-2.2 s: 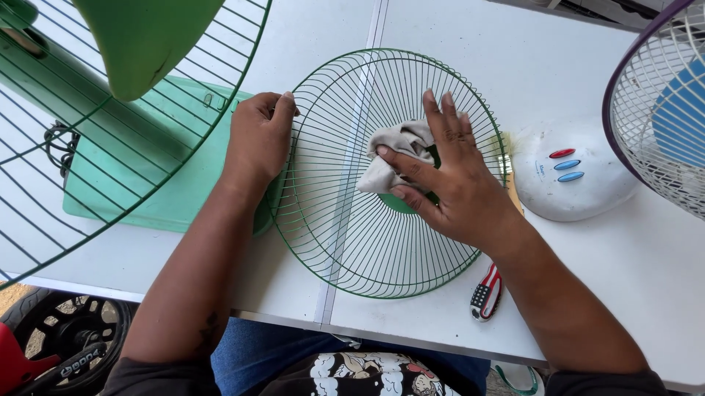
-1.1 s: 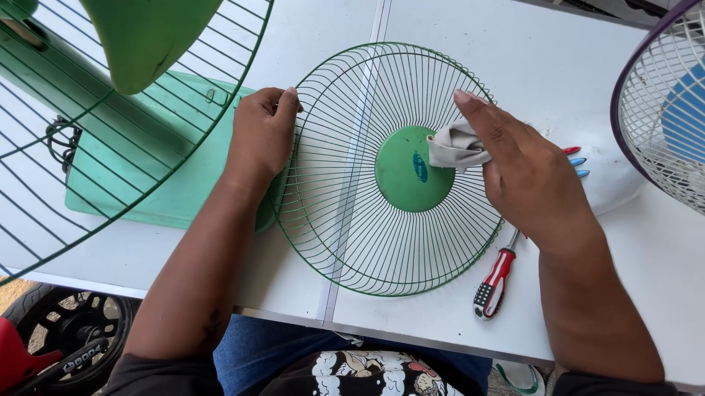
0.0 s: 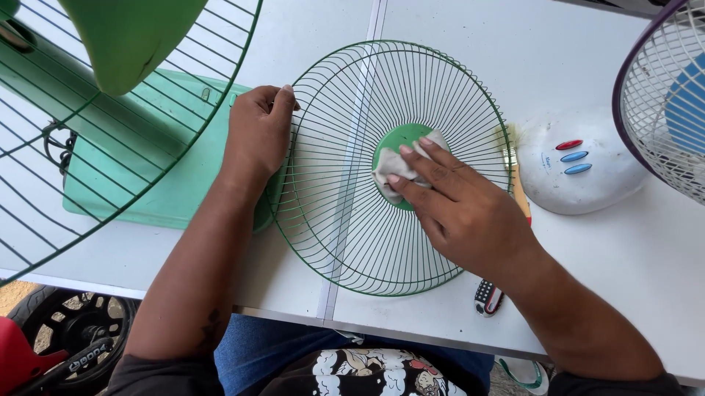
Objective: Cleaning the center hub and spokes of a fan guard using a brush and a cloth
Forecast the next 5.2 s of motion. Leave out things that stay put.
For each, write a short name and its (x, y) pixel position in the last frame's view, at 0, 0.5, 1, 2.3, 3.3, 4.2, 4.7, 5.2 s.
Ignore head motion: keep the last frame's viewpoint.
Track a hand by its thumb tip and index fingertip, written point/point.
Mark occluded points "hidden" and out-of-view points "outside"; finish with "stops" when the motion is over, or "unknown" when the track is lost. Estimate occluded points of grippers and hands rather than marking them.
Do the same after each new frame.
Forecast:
white cleaning cloth: (405, 165) (437, 146) (444, 140) (395, 158) (430, 143) (431, 145) (435, 146) (399, 207)
right hand: (413, 195)/(392, 176) (450, 150)/(442, 130) (455, 149)/(448, 137) (406, 164)/(404, 150) (431, 146)/(430, 136) (423, 147)/(422, 133) (434, 140)/(432, 132) (385, 218)/(388, 207)

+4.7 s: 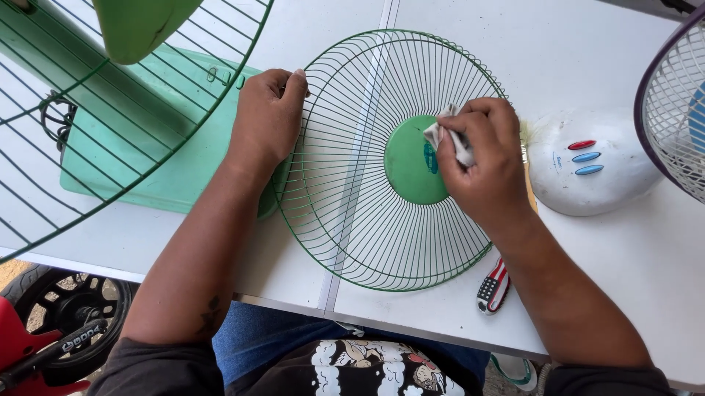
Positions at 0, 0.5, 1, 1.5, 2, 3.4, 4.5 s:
white cleaning cloth: (449, 139) (409, 200) (415, 187) (366, 134) (328, 193) (303, 164) (274, 205)
green wire front fan guard: (398, 161) (401, 159) (401, 159) (401, 163) (400, 167) (403, 169) (410, 170)
left hand: (301, 70)/(308, 105) (301, 71)/(312, 100) (296, 69)/(305, 84) (298, 74)/(302, 82) (299, 77)/(311, 96) (296, 73)/(312, 96) (301, 74)/(319, 96)
right hand: (448, 133)/(447, 124) (394, 210)/(398, 199) (406, 192)/(405, 180) (351, 128)/(347, 116) (340, 225)/(311, 208) (331, 231)/(283, 197) (294, 207)/(290, 203)

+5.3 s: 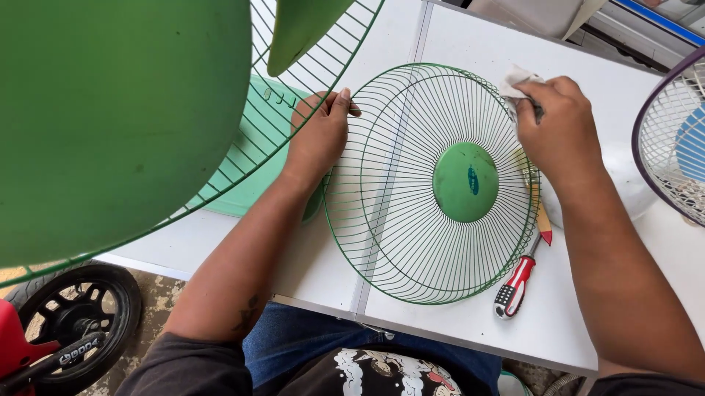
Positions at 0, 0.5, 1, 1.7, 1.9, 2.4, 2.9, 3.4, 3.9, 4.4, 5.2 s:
white cleaning cloth: (522, 88) (552, 197) (535, 245) (463, 319) (430, 312) (400, 112) (525, 66) (551, 99) (510, 108) (486, 210) (507, 138)
green wire front fan guard: (433, 184) (435, 180) (438, 177) (440, 173) (441, 171) (443, 168) (441, 173) (443, 170) (435, 172) (434, 179) (429, 175)
right hand: (524, 103)/(517, 82) (554, 202)/(553, 192) (533, 263)/(543, 243) (476, 324)/(464, 307) (437, 322)/(418, 296) (407, 115)/(402, 99) (521, 71)/(523, 55) (562, 130)/(560, 103) (513, 132)/(531, 92) (509, 232)/(484, 211) (526, 169)/(508, 117)

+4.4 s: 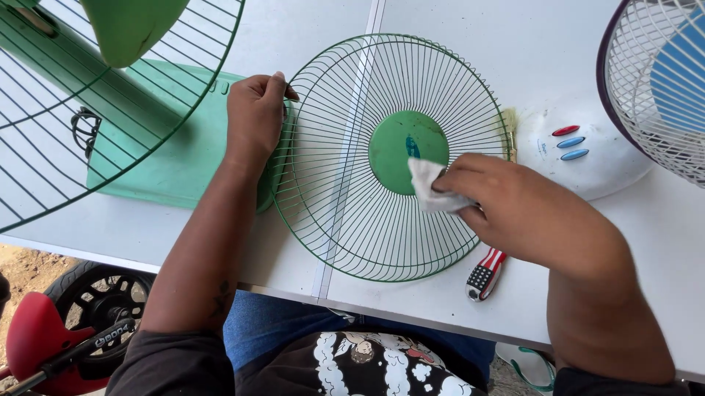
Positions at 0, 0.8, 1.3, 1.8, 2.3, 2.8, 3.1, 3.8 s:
white cleaning cloth: (436, 187) (452, 105) (416, 123) (435, 107) (436, 118) (440, 140) (448, 133) (426, 117)
right hand: (461, 209)/(433, 188) (478, 138)/(449, 82) (439, 147)/(418, 131) (441, 121)/(434, 98) (444, 127)/(436, 107) (440, 152)/(432, 124) (442, 144)/(438, 123) (428, 132)/(429, 115)

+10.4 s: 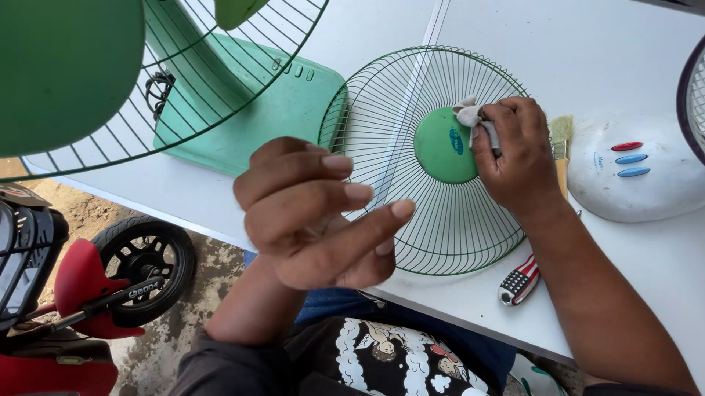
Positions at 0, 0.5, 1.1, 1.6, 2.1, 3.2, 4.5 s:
white cleaning cloth: (474, 119) (472, 119) (497, 111) (465, 135) (465, 130) (456, 135) (413, 157)
left hand: (386, 234)/(404, 209) (368, 161)/(390, 146) (368, 125)/(386, 113) (360, 118)/(375, 110) (362, 119)/(377, 109) (363, 122)/(378, 112) (366, 125)/(381, 116)
right hand: (480, 130)/(482, 112) (479, 129)/(478, 113) (495, 119)/(499, 100) (468, 147)/(462, 132) (461, 142)/(460, 129) (459, 148)/(453, 135) (426, 179)/(417, 176)

